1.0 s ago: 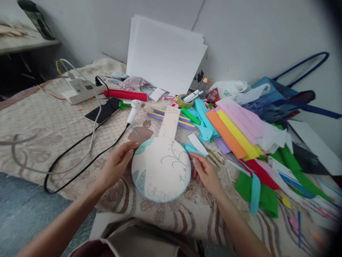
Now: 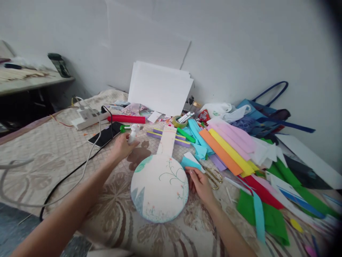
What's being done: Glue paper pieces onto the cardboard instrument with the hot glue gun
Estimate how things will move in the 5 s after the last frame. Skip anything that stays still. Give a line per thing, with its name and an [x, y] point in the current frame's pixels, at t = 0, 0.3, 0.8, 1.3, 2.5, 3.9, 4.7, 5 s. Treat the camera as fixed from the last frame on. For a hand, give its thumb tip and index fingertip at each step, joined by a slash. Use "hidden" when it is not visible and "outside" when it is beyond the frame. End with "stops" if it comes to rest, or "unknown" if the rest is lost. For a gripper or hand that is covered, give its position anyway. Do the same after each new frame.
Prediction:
round painted cardboard instrument with neck: [161, 176] [161, 176] [161, 176] [162, 178] [158, 166] [157, 163] stops
white hot glue gun: [133, 132] [128, 132] [126, 133] [126, 133] [126, 133] [123, 131] [125, 138] [126, 138]
left hand: [137, 142]/[131, 137] [129, 141]/[126, 139] [123, 149]/[117, 142] [143, 168]/[146, 162] [141, 158]/[144, 153] [128, 141]/[126, 143] [129, 145]/[125, 143] [128, 146]/[125, 141]
right hand: [191, 170]/[185, 169] [195, 167]/[189, 168] [191, 162]/[186, 162] [171, 158]/[167, 155] [191, 163]/[187, 160] [193, 152]/[189, 150] [176, 166]/[172, 154] [178, 165]/[174, 155]

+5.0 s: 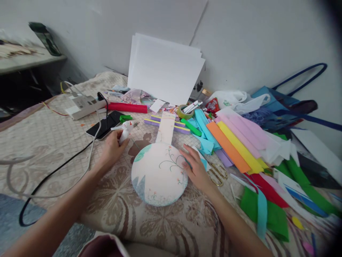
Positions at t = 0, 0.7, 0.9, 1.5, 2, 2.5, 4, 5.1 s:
white hot glue gun: [126, 131] [124, 129] [127, 133] [175, 152] [185, 154] [191, 158] [197, 104] [179, 108]
left hand: [129, 139]/[125, 134] [126, 139]/[121, 136] [132, 145]/[126, 138] [159, 182]/[167, 166] [152, 183]/[158, 183] [155, 184]/[160, 185] [151, 150]/[155, 150] [150, 153]/[151, 154]
right hand: [183, 163]/[178, 151] [193, 159]/[187, 151] [182, 156]/[176, 149] [178, 156]/[170, 147] [183, 164]/[177, 158] [185, 181]/[184, 157] [192, 114]/[201, 118] [175, 115]/[180, 118]

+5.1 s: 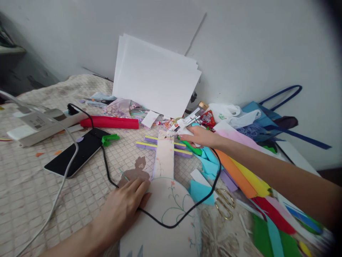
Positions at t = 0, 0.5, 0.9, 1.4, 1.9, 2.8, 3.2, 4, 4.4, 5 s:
white hot glue gun: [181, 128] [176, 129] [176, 129] [177, 129] [176, 129] [179, 128] [176, 129] [174, 128] [170, 128] [170, 128]
right hand: [178, 139]/[182, 140] [175, 140]/[182, 143] [174, 140]/[183, 142] [175, 139]/[183, 143] [174, 139]/[184, 143] [177, 136]/[184, 141] [174, 139]/[182, 142] [172, 137]/[180, 142] stops

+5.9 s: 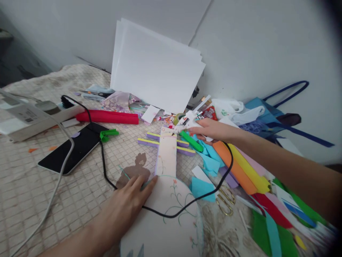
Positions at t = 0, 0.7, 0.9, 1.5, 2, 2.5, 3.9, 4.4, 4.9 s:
white hot glue gun: [188, 121] [188, 126] [188, 126] [183, 128] [182, 128] [182, 127] [179, 128] [178, 129] [188, 122]
right hand: [187, 130]/[199, 135] [187, 136]/[194, 140] [186, 136]/[195, 139] [183, 137]/[191, 140] [180, 137]/[185, 140] [180, 137]/[187, 139] [179, 139]/[190, 141] [177, 139]/[187, 141] [184, 133]/[195, 135]

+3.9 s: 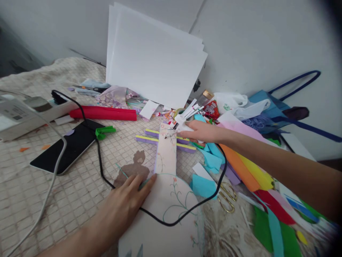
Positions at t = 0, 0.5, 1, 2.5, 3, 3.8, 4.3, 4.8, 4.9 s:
white hot glue gun: [179, 124] [178, 125] [188, 117] [187, 126] [185, 126] [195, 119] [193, 123] stops
right hand: [178, 135]/[190, 137] [177, 136]/[187, 138] [184, 129]/[196, 131] [186, 137]/[197, 139] [185, 136]/[195, 138] [193, 130]/[207, 134] [191, 133]/[201, 136] stops

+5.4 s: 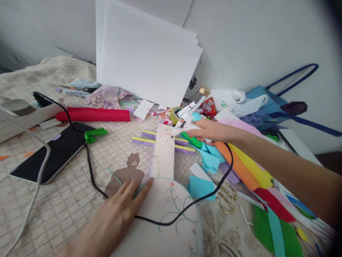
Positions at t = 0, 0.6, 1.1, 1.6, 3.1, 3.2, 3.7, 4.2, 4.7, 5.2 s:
round painted cardboard instrument with neck: [159, 206] [159, 206] [159, 206] [159, 206] [159, 206] [159, 206] [159, 206] [160, 211] [154, 193] [151, 185]
white hot glue gun: [187, 123] [186, 124] [184, 127] [204, 117] [172, 121] [177, 116] [235, 152] [235, 216] [219, 197] [217, 188]
left hand: [125, 202]/[150, 182] [125, 202]/[151, 182] [124, 201]/[151, 182] [125, 201]/[151, 182] [125, 203]/[152, 183] [125, 203]/[153, 184] [126, 209]/[150, 184] outside outside/[128, 254] outside/[118, 244]
right hand: [185, 134]/[198, 136] [183, 136]/[196, 137] [182, 138]/[193, 140] [199, 129]/[212, 136] [172, 131]/[182, 133] [177, 128]/[188, 129] [231, 160]/[237, 177] [239, 225]/[230, 253] [225, 201]/[214, 221] [220, 193]/[208, 206]

